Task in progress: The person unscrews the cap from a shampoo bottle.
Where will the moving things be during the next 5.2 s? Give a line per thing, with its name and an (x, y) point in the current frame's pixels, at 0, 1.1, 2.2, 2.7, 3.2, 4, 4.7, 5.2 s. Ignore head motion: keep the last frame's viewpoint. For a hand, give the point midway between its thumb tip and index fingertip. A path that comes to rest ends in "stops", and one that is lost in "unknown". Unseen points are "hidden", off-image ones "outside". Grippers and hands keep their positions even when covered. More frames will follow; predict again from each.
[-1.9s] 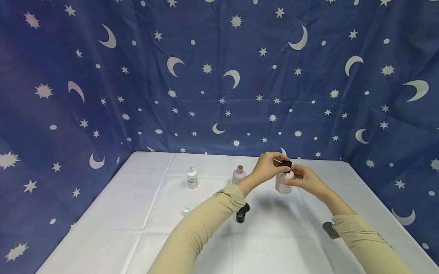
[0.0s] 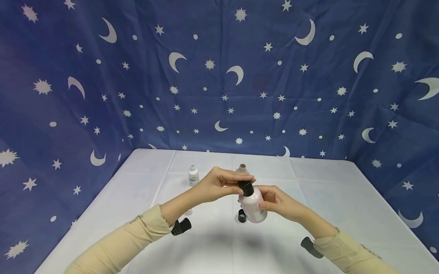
pale pink shampoo bottle: (253, 207) (254, 188) (255, 189) (254, 193) (254, 194) (251, 192) stops
black bottle cap: (246, 188) (250, 171) (249, 173) (246, 177) (245, 178) (240, 172) (242, 173) (242, 169)
left hand: (247, 185) (252, 172) (247, 172) (242, 176) (245, 177) (245, 169) (243, 170) (245, 167)
right hand: (250, 197) (251, 180) (251, 182) (248, 186) (248, 186) (246, 183) stops

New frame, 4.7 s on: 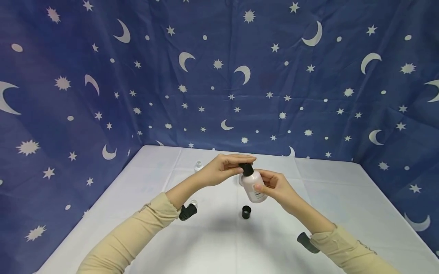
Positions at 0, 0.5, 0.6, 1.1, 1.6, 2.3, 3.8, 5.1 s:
left hand: (248, 166) (250, 164) (250, 164) (246, 153) (251, 165) (249, 168) (245, 167) (240, 165)

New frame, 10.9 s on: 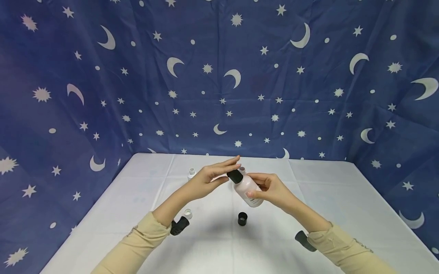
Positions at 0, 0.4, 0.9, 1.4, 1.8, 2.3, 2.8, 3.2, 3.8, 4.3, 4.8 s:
pale pink shampoo bottle: (249, 191) (251, 192) (252, 193) (252, 192) (252, 192) (253, 193) (254, 193) (254, 193) (253, 191) (255, 192) (259, 193)
right hand: (243, 185) (245, 186) (246, 186) (247, 186) (246, 185) (247, 187) (248, 186) (248, 187) (248, 188) (250, 189) (256, 189)

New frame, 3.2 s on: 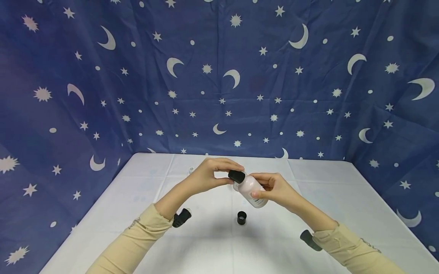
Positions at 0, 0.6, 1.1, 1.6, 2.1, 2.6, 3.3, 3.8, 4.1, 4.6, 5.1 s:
pale pink shampoo bottle: (253, 192) (252, 190) (254, 191) (258, 191) (263, 190) (267, 185) (277, 179) (280, 180) (283, 180) stops
black bottle cap: (237, 176) (234, 175) (235, 175) (235, 180) (235, 178) (243, 182) (258, 189) (270, 201) (275, 205) (282, 215) (284, 215)
left hand: (238, 177) (236, 176) (234, 175) (236, 179) (237, 181) (244, 184) (259, 191) (270, 203) (275, 208) (282, 218) (284, 219)
right hand: (247, 186) (247, 187) (249, 187) (255, 188) (260, 185) (264, 181) (275, 175) (280, 176) (283, 176) (285, 179) (284, 180)

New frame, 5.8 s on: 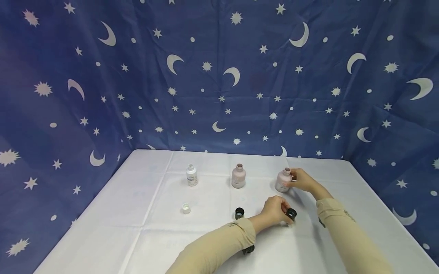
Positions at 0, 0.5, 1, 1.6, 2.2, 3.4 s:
left hand: (290, 217) (289, 219) (288, 219) (287, 218) (286, 217) (185, 184)
right hand: (283, 179) (282, 180) (283, 180) (283, 179) (287, 178) (297, 186)

